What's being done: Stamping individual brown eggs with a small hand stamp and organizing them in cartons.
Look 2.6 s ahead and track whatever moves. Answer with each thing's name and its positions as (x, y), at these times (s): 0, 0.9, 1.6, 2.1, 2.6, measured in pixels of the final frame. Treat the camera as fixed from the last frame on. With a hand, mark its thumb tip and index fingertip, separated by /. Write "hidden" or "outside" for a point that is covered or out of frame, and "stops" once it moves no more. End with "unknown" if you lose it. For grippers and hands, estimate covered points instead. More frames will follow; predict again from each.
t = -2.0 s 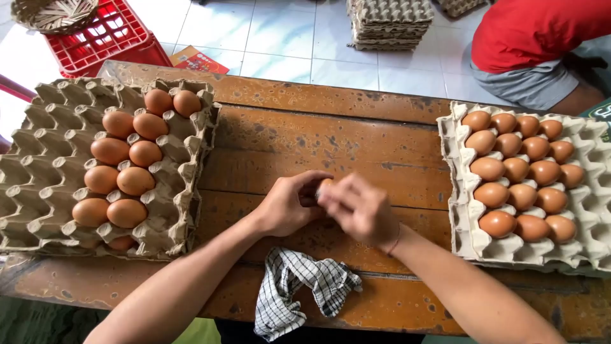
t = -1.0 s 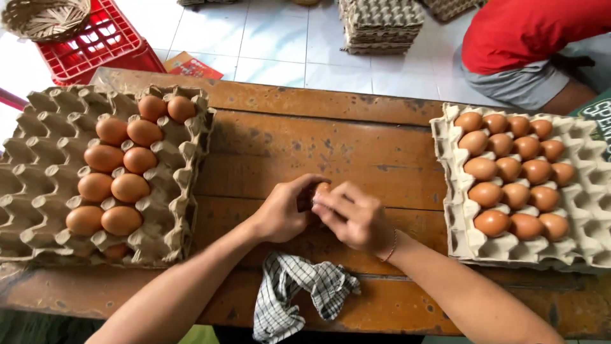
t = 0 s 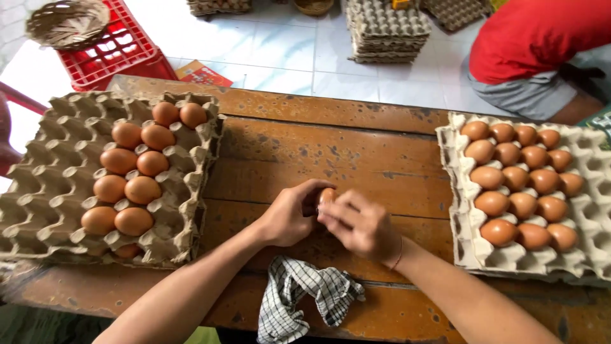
left hand: (321, 217)/(332, 184) (336, 231)/(339, 191) (327, 223)/(334, 182) (336, 231)/(339, 190) (330, 226)/(335, 189)
right hand: (323, 215)/(319, 212) (334, 193)/(332, 190) (320, 217)/(318, 213) (334, 196)/(333, 192) (320, 219)/(317, 214)

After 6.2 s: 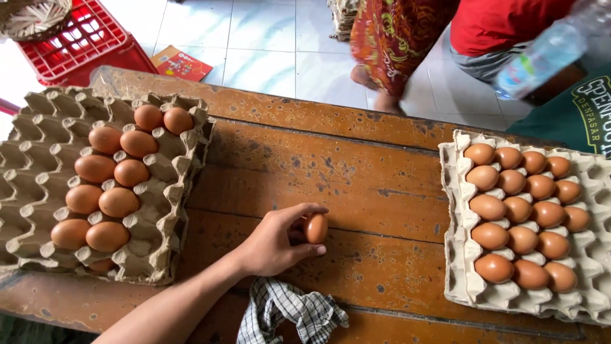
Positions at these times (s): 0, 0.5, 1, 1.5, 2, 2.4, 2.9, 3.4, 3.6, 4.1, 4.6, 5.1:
brown egg: (316, 228) (308, 211) (302, 208) (304, 215) (307, 210) (305, 213) (305, 213) (305, 212) (305, 212) (303, 216) (304, 217) (309, 209)
small steel wool scrubber: hidden (424, 275) (313, 208) (318, 200) (302, 227) (319, 207) (314, 211) (302, 228) (304, 224) (316, 209) (317, 206) (308, 219)
left hand: (325, 248)/(327, 209) (318, 238)/(315, 199) (308, 226)/(309, 188) (305, 230)/(313, 191) (302, 229)/(311, 189) (304, 229)/(314, 192) (304, 231)/(313, 194) (293, 233)/(312, 196) (298, 232)/(312, 196) (302, 235)/(313, 198) (303, 234)/(313, 197) (298, 234)/(314, 195)

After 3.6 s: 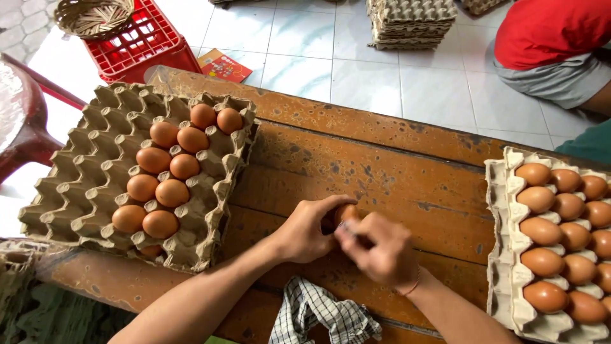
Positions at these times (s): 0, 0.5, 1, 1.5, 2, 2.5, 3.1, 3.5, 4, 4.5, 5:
small steel wool scrubber: (347, 227) (360, 214) (362, 211) (352, 224) (349, 231) (350, 228) (347, 232) (361, 211) (347, 232) (352, 227) (361, 218)
left hand: (339, 235)/(356, 201) (343, 239)/(357, 203) (344, 238)/(356, 202) (340, 237)/(358, 200) (347, 235)/(356, 199) (346, 239)/(358, 202) (344, 237)/(358, 200) (347, 239)/(358, 203) (344, 239)/(358, 202) (346, 240)/(358, 206) (349, 244)/(359, 208)
right hand: (344, 231)/(353, 230) (350, 221)/(360, 220) (349, 223)/(358, 221) (343, 227)/(353, 228) (347, 229)/(351, 228) (347, 228)/(355, 227) (345, 230)/(352, 226) (349, 221)/(359, 218) (341, 234)/(350, 232) (350, 229)/(357, 228) (352, 224)/(360, 223)

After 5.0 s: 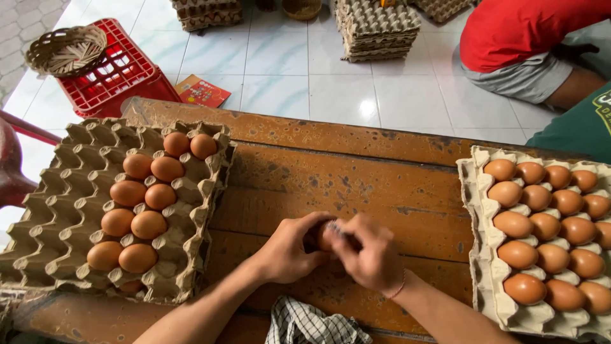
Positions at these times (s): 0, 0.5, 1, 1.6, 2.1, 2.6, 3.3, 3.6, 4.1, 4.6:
small steel wool scrubber: (336, 229) (340, 222) (329, 238) (340, 231) (333, 241) (334, 242) (335, 237) (343, 220) (333, 241) (331, 239)
left hand: (328, 256)/(335, 219) (326, 256)/(335, 220) (329, 256)/(333, 218) (332, 256)/(338, 221) (330, 258)/(339, 223) (330, 255)/(336, 220) (328, 254)/(334, 220) (332, 256)/(334, 220) (332, 259)/(322, 231) (331, 256)/(320, 230)
right hand: (327, 236)/(336, 234) (329, 233)/(338, 234) (322, 247)/(335, 245) (332, 237)/(340, 239) (333, 240)/(343, 243) (332, 241)/(343, 244) (335, 239)/(344, 246) (339, 223)/(349, 230) (334, 241)/(343, 246) (333, 239)/(340, 243)

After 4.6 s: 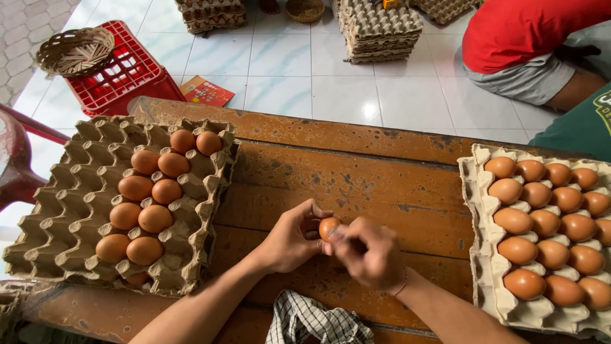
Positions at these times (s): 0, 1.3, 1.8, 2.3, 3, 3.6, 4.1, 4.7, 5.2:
small steel wool scrubber: (335, 234) (344, 220) (345, 224) (339, 226) (352, 211) (350, 207) (345, 223) (346, 218) (342, 233)
left hand: (335, 252)/(324, 226) (338, 251)/(326, 224) (336, 250)/(324, 227) (336, 248)/(322, 227) (343, 253)/(333, 222) (340, 242)/(341, 207) (337, 241)/(342, 215) (340, 243)/(344, 220) (334, 241)/(341, 216)
right hand: (336, 234)/(344, 238) (339, 224)/(347, 234) (332, 236)/(342, 238) (328, 235)/(338, 239) (343, 209)/(350, 215) (351, 203)/(353, 212) (334, 230)/(342, 234) (334, 229)/(340, 232) (329, 233)/(340, 237)

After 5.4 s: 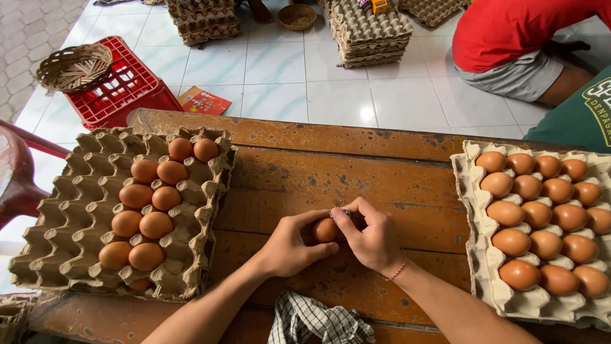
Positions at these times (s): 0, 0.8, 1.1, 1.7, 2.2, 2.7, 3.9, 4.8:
small steel wool scrubber: (345, 212) (344, 208) (342, 220) (345, 217) (341, 212) (340, 210) (328, 233) (328, 231)
left hand: (339, 245)/(338, 211) (337, 244)/(334, 207) (334, 255)/(336, 214) (335, 262)/(336, 220) (333, 250)/(336, 211) (333, 245)/(335, 208) (331, 250)/(326, 223) (328, 250)/(326, 220)
right hand: (334, 209)/(342, 217) (339, 207)/(341, 210) (331, 228)/(333, 229) (334, 220)/(340, 221) (341, 217)/(339, 209) (340, 218)/(344, 204) (334, 241)/(333, 233) (335, 237)/(333, 232)

